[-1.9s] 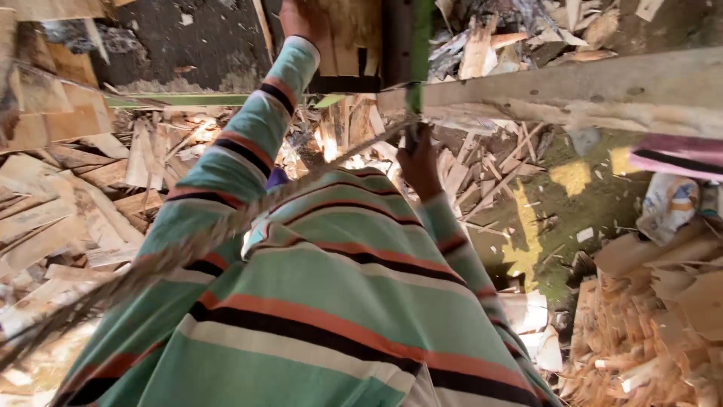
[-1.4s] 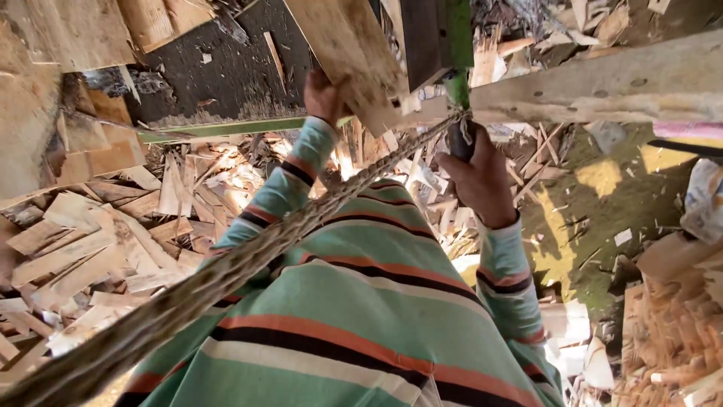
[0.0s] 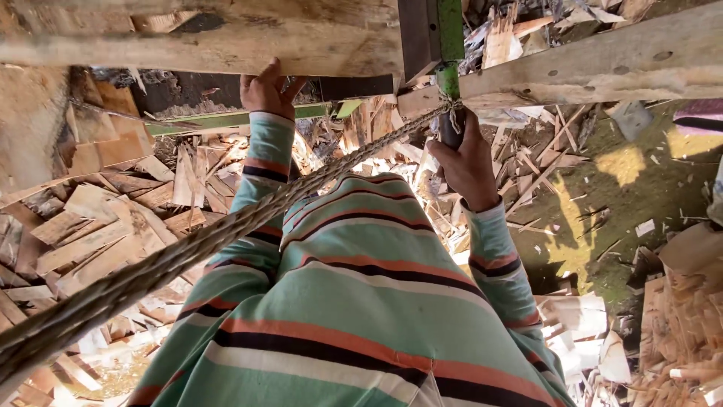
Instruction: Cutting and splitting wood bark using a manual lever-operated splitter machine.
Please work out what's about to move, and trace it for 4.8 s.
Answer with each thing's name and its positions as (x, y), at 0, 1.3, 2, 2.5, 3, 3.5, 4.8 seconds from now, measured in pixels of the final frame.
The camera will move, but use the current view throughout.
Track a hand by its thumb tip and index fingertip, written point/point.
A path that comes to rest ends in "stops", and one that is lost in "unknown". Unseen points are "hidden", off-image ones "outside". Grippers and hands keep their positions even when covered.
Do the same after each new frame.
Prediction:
green cutter lever with blade and black handle: (441, 51) (426, 51) (443, 21) (446, 9) (446, 9) (446, 9) (491, 31)
wood sheet with dark knot and split: (226, 40) (202, 36) (207, 84) (202, 91) (210, 92) (338, 38) (246, 22)
left hand: (274, 60)/(262, 55) (282, 54)/(258, 48) (269, 127)/(259, 117) (297, 152)/(290, 138) (339, 177)/(352, 170) (308, 61)/(305, 51) (96, 1)/outside
right hand: (432, 142)/(450, 113) (419, 150)/(428, 145) (410, 168)/(434, 145) (380, 174)/(398, 144) (398, 180)/(410, 157) (375, 140)/(370, 135) (490, 155)/(505, 150)

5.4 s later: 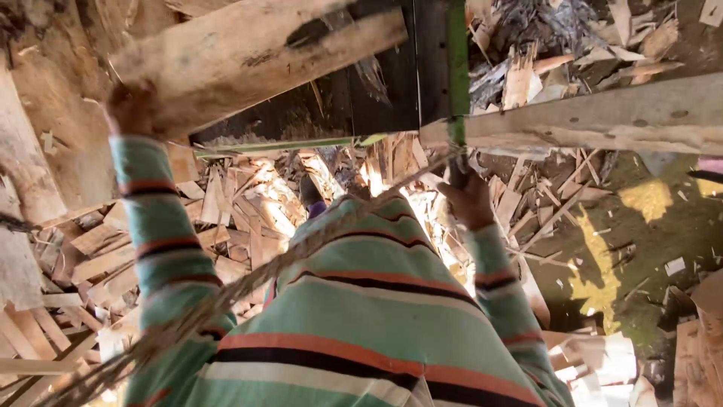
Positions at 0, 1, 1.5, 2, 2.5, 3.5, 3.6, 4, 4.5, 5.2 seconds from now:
green cutter lever with blade and black handle: (447, 74) (446, 54) (454, 61) (447, 67) (438, 66) (415, 63) (419, 68) (429, 54) (389, 48) (396, 68)
wood sheet with dark knot and split: (254, 62) (261, 54) (253, 30) (352, 54) (366, 48) (349, 49) (330, 59) (337, 75) (195, 124) hidden
left hand: (150, 81)/(144, 87) (278, 115)/(253, 80) (236, 73)/(235, 67) (324, 56)/(315, 44) (341, 38)/(331, 18) (316, 46)/(309, 30) (303, 61)/(298, 48) (320, 112)/(318, 97) (245, 190)/(233, 173) (153, 170)/(144, 156)
right hand: (439, 186)/(446, 179) (445, 176)/(455, 175) (451, 182)/(462, 172) (447, 181)/(462, 157) (441, 182)/(456, 158) (416, 186)/(429, 172) (423, 188)/(432, 177) (430, 188)/(442, 183) (436, 190)/(446, 186) (421, 221)/(437, 217)

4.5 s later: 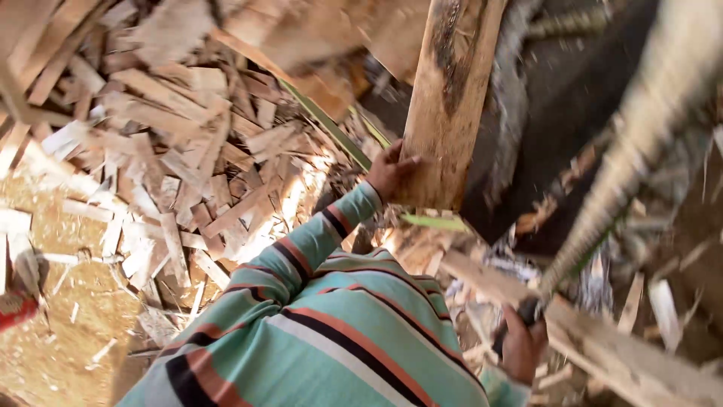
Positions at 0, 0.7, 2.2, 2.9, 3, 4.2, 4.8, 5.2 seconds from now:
green cutter lever with blade and black handle: (587, 203) (577, 205) (671, 241) outside outside (644, 211) (628, 141) (632, 123)
gray bark strip: (508, 102) (508, 102) outside hidden hidden hidden hidden hidden
splintered tapered wood piece: (490, 63) (490, 63) (490, 63) (490, 63) (490, 63) (663, 122) hidden hidden
left hand: (416, 156)/(419, 140) (381, 80)/(389, 68) outside (556, 40)/(556, 35) (569, 43)/(567, 49) (640, 126)/(639, 123) (368, 65)/(365, 58) outside
right hand: (506, 304)/(514, 309) (482, 308)/(491, 319) (513, 305)/(529, 305) (516, 301)/(525, 304) (511, 297)/(520, 301) (501, 297)/(511, 304) (494, 290)/(505, 297) (503, 307)/(527, 324)

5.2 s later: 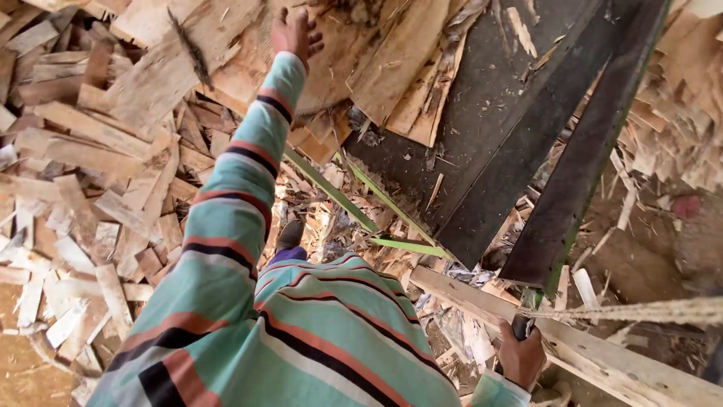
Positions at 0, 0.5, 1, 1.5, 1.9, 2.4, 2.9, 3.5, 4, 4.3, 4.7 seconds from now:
green cutter lever with blade and black handle: (585, 158) (581, 174) (588, 179) (614, 244) stops
ragged brown-edged wood sheet: (322, 17) (346, 10) (379, 63) (418, 124) (432, 134) (453, 128) (565, 196) (528, 170) (457, 143) (443, 146) (432, 146)
left hand: (304, 13)/(288, 8) (321, 5)/(313, 16) unknown
right hand: (502, 321)/(524, 331) (512, 330)/(525, 342) (508, 326)/(532, 335) (435, 228)/(429, 217) (433, 206)/(433, 210) (451, 211)/(459, 237) (508, 262)/(508, 257) (455, 262)/(461, 248) (414, 225)/(419, 221) (409, 220)/(412, 212) (402, 222)/(404, 214)

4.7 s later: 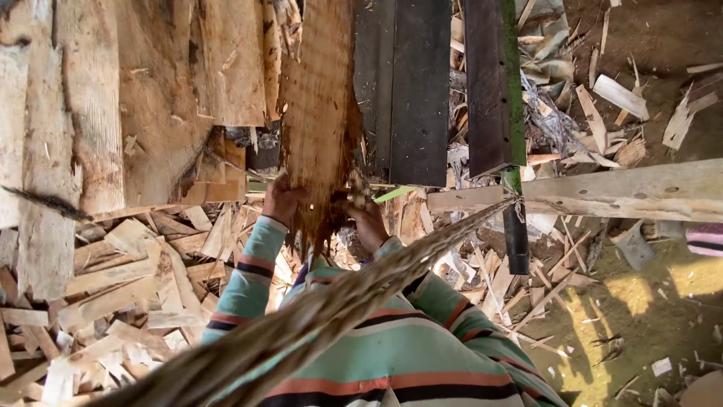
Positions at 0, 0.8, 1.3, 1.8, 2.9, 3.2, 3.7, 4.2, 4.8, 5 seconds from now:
green cutter lever with blade and black handle: (495, 102) (495, 102) (495, 102) (495, 102) (579, 115) (572, 111) (563, 116) (544, 127) (527, 132) (522, 125)
ragged brown-edged wood sheet: (317, 119) (316, 146) (311, 155) (318, 174) (304, 199) (326, 204) (387, 202) (358, 145) (354, 134) (337, 142)
left hand: (304, 191)/(306, 177) (290, 211)/(294, 199) (283, 238)/(287, 224) (287, 249)/(293, 234) (254, 292)/(252, 284) (259, 306)/(246, 303) (328, 241)/(328, 232) (299, 230)/(297, 208) (318, 212)/(316, 194) (325, 218)/(321, 200)
right hand: (342, 207)/(342, 195) (326, 232)/(323, 215) (321, 259)/(315, 250) (329, 261)/(330, 240) (588, 240)/(564, 209) (579, 241)/(560, 212) (565, 243)/(552, 213) (540, 238)/(531, 221) (514, 241)/(515, 233) (509, 235)/(515, 229)

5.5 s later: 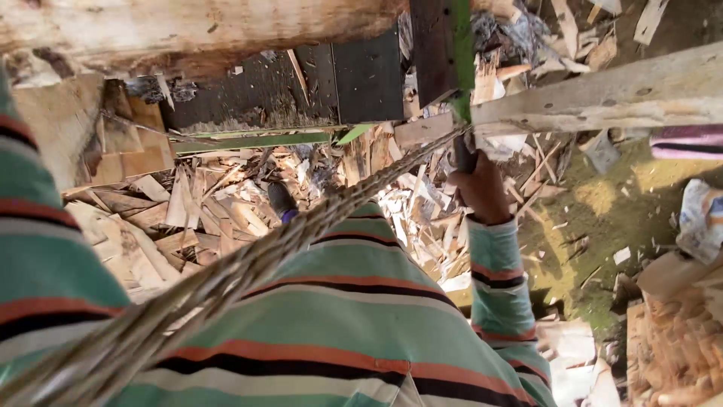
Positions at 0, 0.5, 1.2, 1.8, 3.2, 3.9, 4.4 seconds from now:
green cutter lever with blade and black handle: (445, 57) (446, 59) (484, 47) (441, 49) (455, 59) (459, 62) (450, 65)
ragged brown-edged wood sheet: (209, 28) (238, 8) (280, 55) (362, 50) (343, 42) (369, 68) (374, 76)
left hand: (247, 194)/(247, 177) (228, 107)/(229, 97) (264, 125)/(261, 118) (364, 69)/(348, 60) (383, 87)/(347, 52) (340, 82)/(341, 77) (357, 84)/(334, 46)
right hand: (450, 176)/(461, 166) (444, 172)/(448, 169) (476, 181)/(482, 175) (445, 176)/(457, 154) (450, 186)/(458, 180) (453, 186)/(462, 176) (447, 180)/(458, 163)

